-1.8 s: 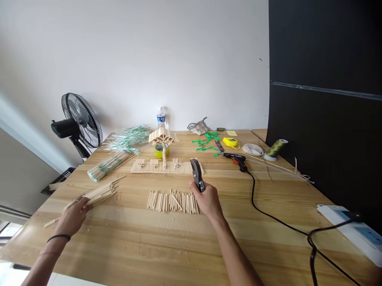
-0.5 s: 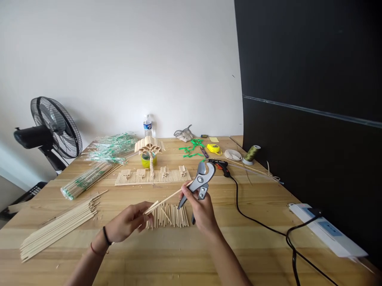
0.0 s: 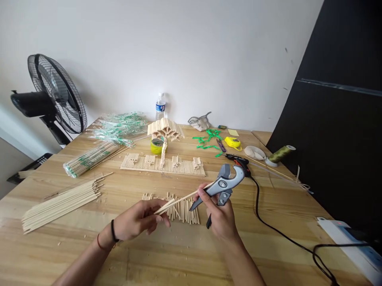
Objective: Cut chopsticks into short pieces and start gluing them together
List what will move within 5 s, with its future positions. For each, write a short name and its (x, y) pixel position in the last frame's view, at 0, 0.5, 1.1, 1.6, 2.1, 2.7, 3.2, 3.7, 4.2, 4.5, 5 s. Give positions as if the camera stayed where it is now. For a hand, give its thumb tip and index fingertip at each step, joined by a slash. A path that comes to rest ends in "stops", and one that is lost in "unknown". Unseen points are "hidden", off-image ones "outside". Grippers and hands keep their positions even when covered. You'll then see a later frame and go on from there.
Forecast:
grey and black cutting shears: (223, 186) (225, 187) (216, 189) (176, 208) (173, 208) (170, 202) (180, 196) (167, 209) (161, 216) (160, 215) (166, 207)
wooden chopstick: (182, 199) (185, 199) (179, 188) (195, 197) (191, 194) (188, 189) (182, 183) (164, 198) (165, 187) (165, 185) (149, 175)
wooden measuring stick with thickened ends: (162, 209) (164, 212) (159, 203) (159, 214) hidden hidden (136, 179) (120, 200) stops
left hand: (166, 218)/(173, 213) (167, 220)/(172, 223) (160, 204)/(158, 218) (161, 211)/(167, 216) (159, 211)/(168, 208) (159, 210)/(162, 220) (137, 180)/(137, 183) (156, 194)/(165, 195) (162, 199)/(160, 209) (162, 199)/(159, 209) (151, 188)/(152, 199)
right hand: (199, 189)/(200, 189) (201, 189)/(202, 189) (202, 189)/(198, 189) (185, 207)/(176, 196) (186, 206)/(176, 193) (178, 207)/(176, 202) (183, 202)/(185, 207) (177, 218)/(175, 216) (172, 225)/(166, 216) (172, 225)/(168, 219) (169, 214)/(169, 216)

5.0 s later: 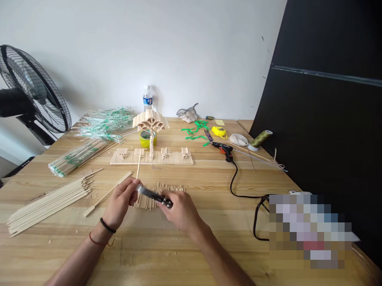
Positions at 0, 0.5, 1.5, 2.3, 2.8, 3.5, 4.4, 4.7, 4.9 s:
grey and black cutting shears: (156, 196) (185, 182) (193, 176) (189, 179) (187, 182) (192, 184) (167, 191) (166, 190) (165, 189)
wooden chopstick: (138, 168) (169, 187) (174, 183) (168, 189) (168, 189) (165, 180) (172, 185) stops
wooden measuring stick with thickened ends: (108, 194) (108, 194) (110, 190) (148, 200) (150, 201) (147, 193) stops
left hand: (139, 180)/(141, 190) (145, 196)/(149, 182) (124, 180)/(122, 183) (152, 198)/(157, 200) (155, 199)/(161, 200) (150, 192)/(151, 200) (149, 196)/(156, 195) (149, 196)/(157, 193) (148, 196)/(156, 190)
right hand: (159, 202)/(159, 205) (167, 184)/(170, 192) (177, 178)/(178, 184) (172, 182)/(173, 185) (168, 185)/(168, 181) (174, 183)/(173, 182) (177, 193)/(167, 181) stops

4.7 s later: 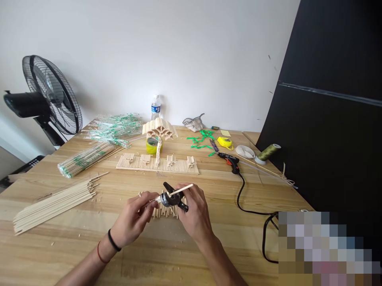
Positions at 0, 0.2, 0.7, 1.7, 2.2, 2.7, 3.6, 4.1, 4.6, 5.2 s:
grey and black cutting shears: (172, 198) (171, 197) (173, 193) (156, 212) (157, 212) (172, 200) (185, 192) (187, 190) (184, 188) (181, 192)
wooden chopstick: (177, 191) (176, 191) (171, 186) (154, 197) (152, 194) (159, 196) (170, 206) (171, 206) hidden hidden
wooden measuring stick with thickened ends: (153, 201) (152, 201) (151, 196) (113, 188) stops
left hand: (156, 203)/(163, 200) (154, 203)/(162, 198) (153, 196)/(156, 199) (157, 196)/(158, 204) (156, 195)/(155, 203) (159, 201)/(157, 211) (150, 203)/(156, 188) (146, 201)/(149, 198) (142, 192)/(145, 189) (143, 210)/(149, 194)
right hand: (183, 202)/(174, 188) (183, 201)/(173, 191) (179, 199)/(179, 199) (169, 220)/(161, 211) (171, 219)/(166, 215) (163, 205)/(164, 209) (171, 198)/(175, 208) (172, 195)/(177, 207) (172, 195)/(179, 206) (169, 201)/(177, 209)

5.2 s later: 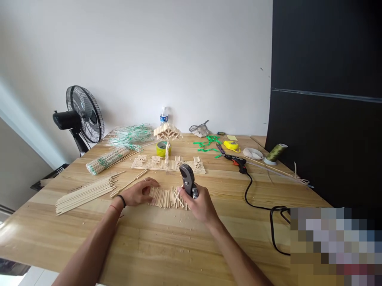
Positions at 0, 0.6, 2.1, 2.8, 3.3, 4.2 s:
grey and black cutting shears: (189, 181) (207, 185) (204, 193) stops
left hand: (156, 201)/(161, 188) (158, 209)/(161, 189) (156, 205)/(159, 189) stops
right hand: (178, 188)/(186, 197) (197, 187)/(205, 196) (193, 196)/(196, 203) stops

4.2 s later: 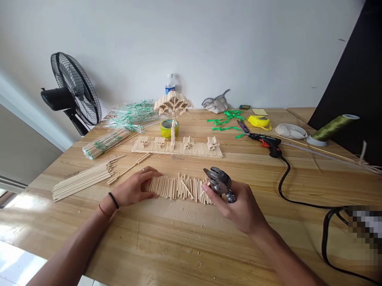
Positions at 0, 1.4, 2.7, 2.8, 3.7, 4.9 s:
left hand: (158, 195)/(164, 177) (159, 191)/(164, 178) (163, 189)/(167, 179) (163, 189)/(167, 179) (163, 190)/(167, 178) (167, 192)/(170, 189)
right hand: (205, 187)/(210, 195) (205, 187)/(213, 198) (204, 187)/(217, 200) stops

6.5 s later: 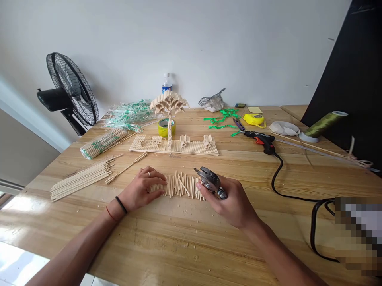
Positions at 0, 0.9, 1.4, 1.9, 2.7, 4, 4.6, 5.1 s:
grey and black cutting shears: (211, 182) (214, 175) (213, 175) (213, 175) (211, 177) (217, 176) stops
left hand: (165, 190)/(168, 186) (165, 195)/(174, 188) (165, 195)/(175, 187) (164, 192)/(172, 191) (182, 185)/(184, 167) (182, 172)/(181, 157) stops
right hand: (200, 184)/(213, 197) (202, 180)/(211, 190) (202, 180)/(209, 190) (203, 180)/(209, 189) (206, 180)/(215, 190) (202, 179)/(207, 188) stops

